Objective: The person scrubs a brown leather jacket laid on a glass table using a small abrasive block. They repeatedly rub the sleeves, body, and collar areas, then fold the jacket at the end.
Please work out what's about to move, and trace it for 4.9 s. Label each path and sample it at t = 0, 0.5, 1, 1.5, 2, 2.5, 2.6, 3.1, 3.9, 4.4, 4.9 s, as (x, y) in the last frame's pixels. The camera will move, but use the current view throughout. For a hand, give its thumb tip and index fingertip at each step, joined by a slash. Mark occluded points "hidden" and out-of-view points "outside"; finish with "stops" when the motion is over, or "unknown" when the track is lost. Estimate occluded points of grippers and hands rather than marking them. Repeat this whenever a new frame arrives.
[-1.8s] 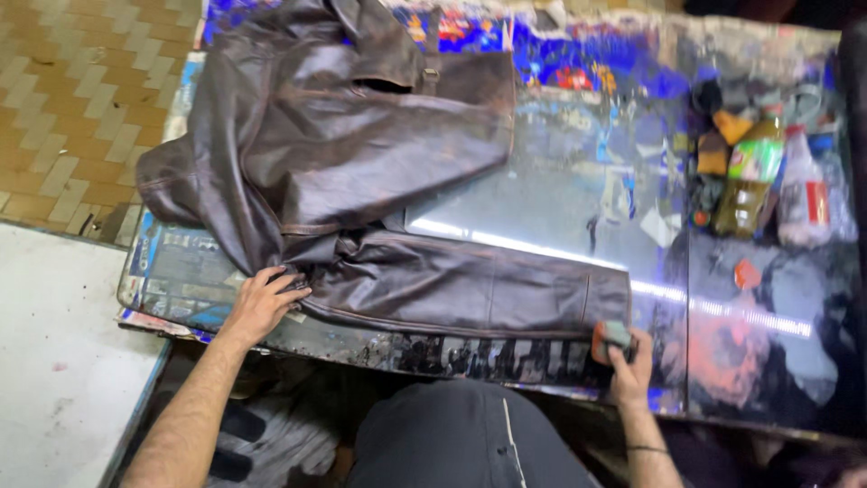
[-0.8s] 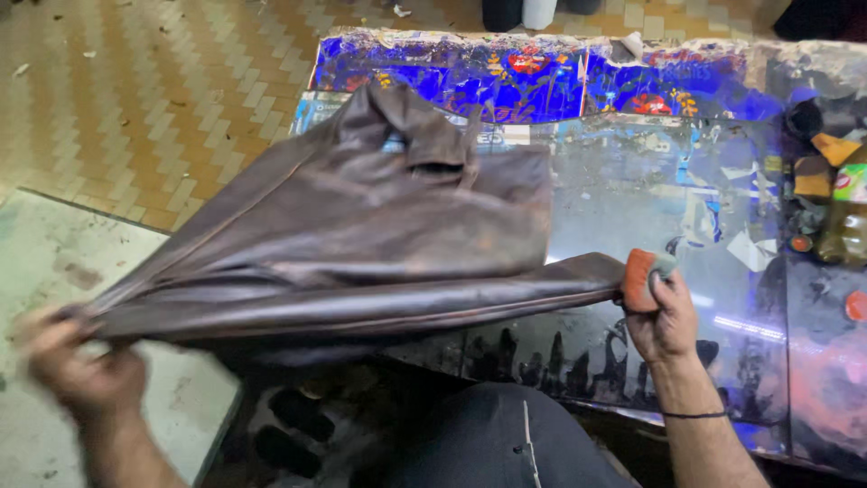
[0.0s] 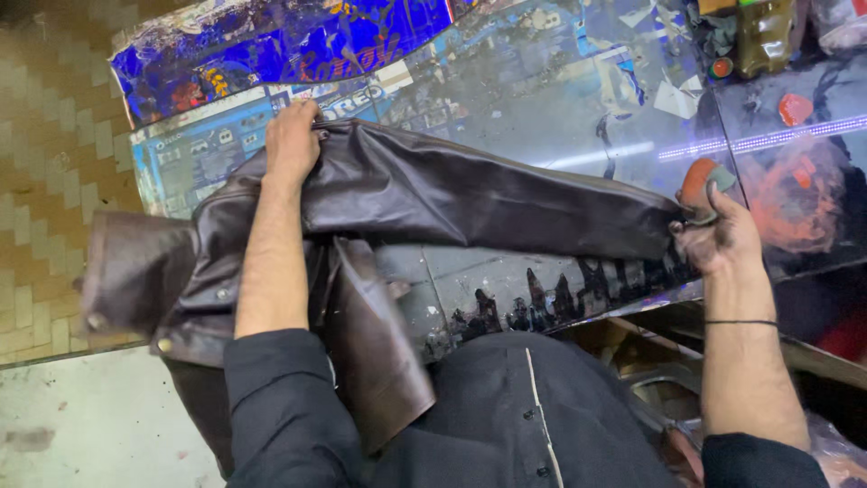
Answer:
brown leather jacket: (345, 230) (369, 233) (371, 233) (379, 241) (353, 254) (379, 248) (381, 250) (386, 263) (393, 290) stops
orange and green abrasive block: (704, 187) (683, 276) (687, 262) (686, 212) (735, 249) (700, 245) (688, 247) (689, 232) (653, 306) (663, 286) (672, 239)
left hand: (315, 134)/(318, 116) (325, 152)/(298, 136) (345, 206)/(326, 181) (556, 231)/(562, 181) (622, 263)/(636, 213) (621, 282)/(640, 235) (625, 284)/(644, 235) (621, 298)/(635, 249) (622, 293)/(635, 244) stops
right hand: (718, 183)/(701, 179) (683, 279)/(694, 264) (694, 256)/(701, 248) (689, 212)/(715, 193) (737, 247)/(752, 233) (700, 254)/(708, 227) (692, 254)/(696, 228) (691, 236)/(690, 220) (664, 315)/(652, 294) (687, 294)/(659, 280) (686, 241)/(664, 238)

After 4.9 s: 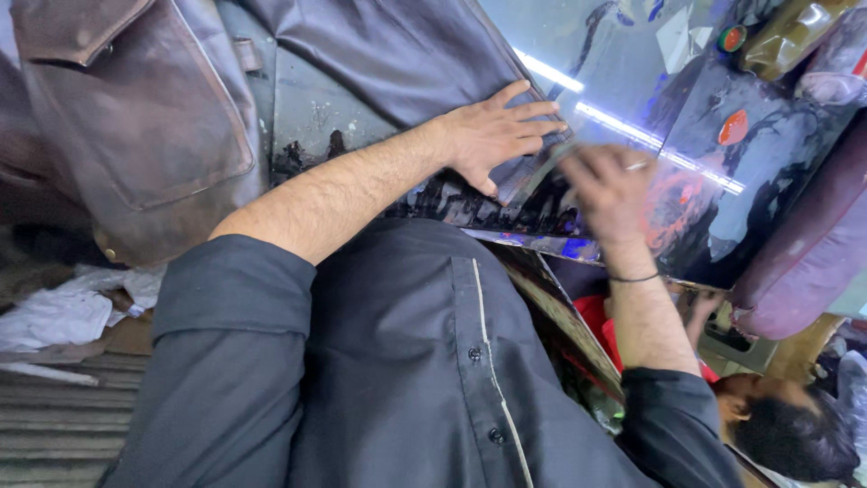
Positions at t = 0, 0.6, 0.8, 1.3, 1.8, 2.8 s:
brown leather jacket: (183, 81) (150, 47) (78, 25) outside outside outside
orange and green abrasive block: (572, 165) (602, 182) (572, 131) (538, 149) (437, 161) (441, 181)
left hand: (486, 192)/(526, 147) (498, 191)/(547, 146) (487, 180)/(533, 142) (276, 15)/outside (305, 114)/(338, 30) (293, 117)/(325, 36)
right hand: (581, 173)/(566, 162) (600, 184)/(623, 166) (581, 139)/(597, 122) (544, 151)/(570, 143) (438, 164)/(454, 159) (435, 178)/(452, 173)

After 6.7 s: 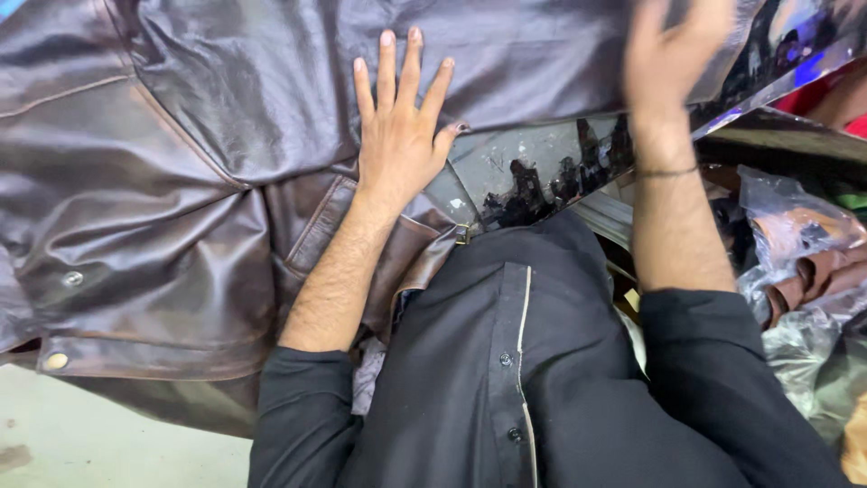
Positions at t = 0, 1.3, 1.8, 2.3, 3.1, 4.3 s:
brown leather jacket: (257, 176) (287, 198) (293, 212) (328, 175) (370, 132) (313, 207)
orange and green abrasive block: hidden (651, 68) (536, 46) outside outside hidden
left hand: (457, 133)/(446, 62) (510, 133)/(507, 154) (500, 140)/(503, 148) (497, 148)/(498, 151) (438, 155)/(403, 136) (470, 149)/(458, 124)
right hand: outside (652, 77)/(657, 51) (572, 47)/(559, 18) outside outside unknown

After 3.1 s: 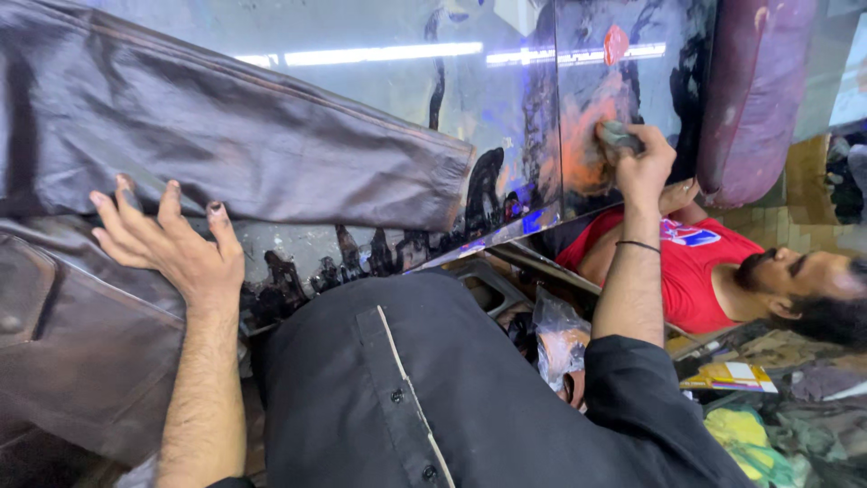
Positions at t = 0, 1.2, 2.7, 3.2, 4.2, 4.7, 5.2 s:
brown leather jacket: (122, 176) (14, 255) outside outside outside outside outside
orange and green abrasive block: (618, 138) hidden (379, 185) (81, 150) (179, 108) (168, 211) (51, 196)
left hand: (213, 206)/(173, 185) (233, 200)/(217, 174) outside outside (78, 264)/outside (74, 267)/outside (78, 273)/outside

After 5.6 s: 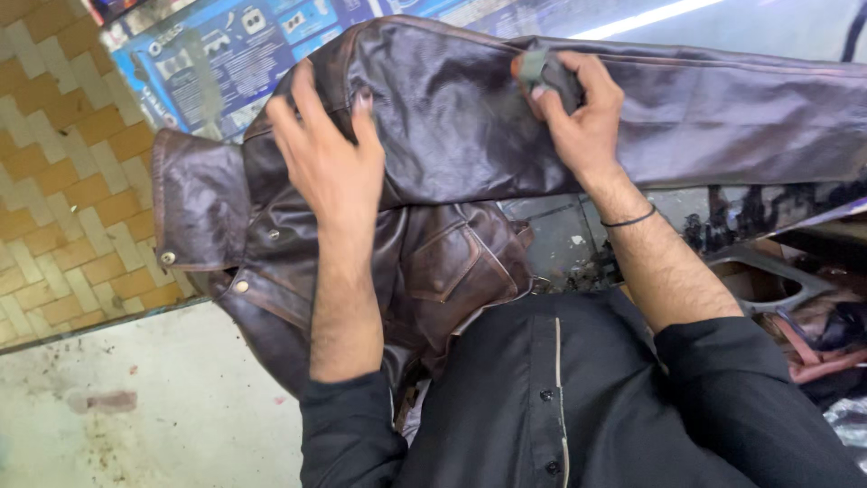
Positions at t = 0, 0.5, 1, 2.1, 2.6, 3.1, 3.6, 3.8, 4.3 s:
brown leather jacket: (406, 197) (405, 199) (403, 202) (408, 194) (412, 182) (408, 179) (413, 171) (407, 165) (408, 165)
orange and green abrasive block: (545, 79) (410, 84) (393, 121) (483, 76) (394, 73) (404, 80) (494, 54) (462, 87) outside
left hand: (370, 115)/(319, 77) (340, 86)/(319, 52) (336, 94)/(309, 56) (330, 96)/(296, 68) (354, 117)/(297, 87) (353, 119)/(303, 86) (386, 139)/(324, 102) (378, 137)/(317, 106) (372, 142)/(313, 115)
right hand: (544, 93)/(556, 65) (435, 95)/(423, 68) (431, 114)/(406, 91) (516, 87)/(511, 58) (425, 75)/(400, 45) (437, 96)/(404, 93) (510, 83)/(488, 56) (486, 87)/(477, 59) outside

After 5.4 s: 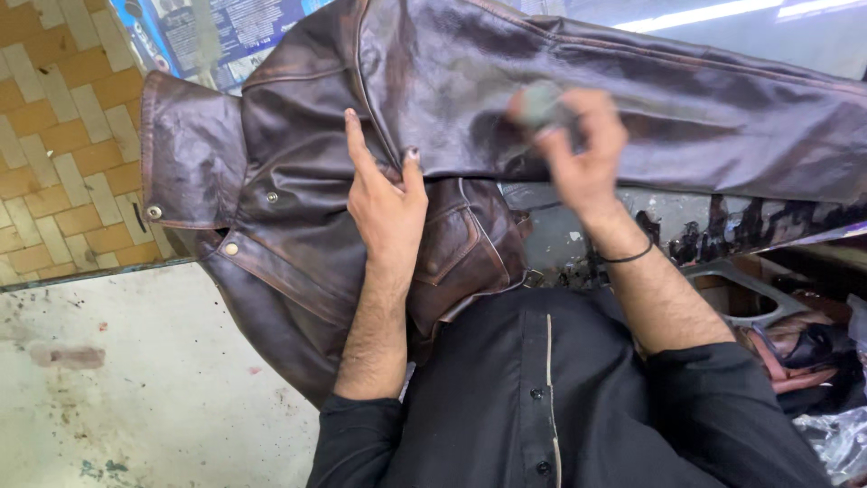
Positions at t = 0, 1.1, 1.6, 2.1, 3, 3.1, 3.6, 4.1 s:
brown leather jacket: (427, 176) (420, 179) (409, 182) (413, 190) (421, 185) (418, 178) (402, 171) (461, 180)
orange and green abrasive block: (539, 110) (557, 160) (609, 121) (560, 98) (651, 53) (764, 75) (860, 90) outside
left hand: (413, 159)/(343, 117) (399, 175)/(367, 149) (447, 183)/(408, 145) (444, 192)/(400, 156) (427, 204)/(355, 181) (416, 206)/(349, 186) (347, 129)/(312, 132) (221, 218)/(203, 203)
right hand: (554, 135)/(562, 109) (590, 147)/(563, 142) (605, 136)/(604, 112) (608, 98)/(613, 68) (643, 61)/(663, 44) (761, 88)/(782, 61) (865, 94)/outside outside

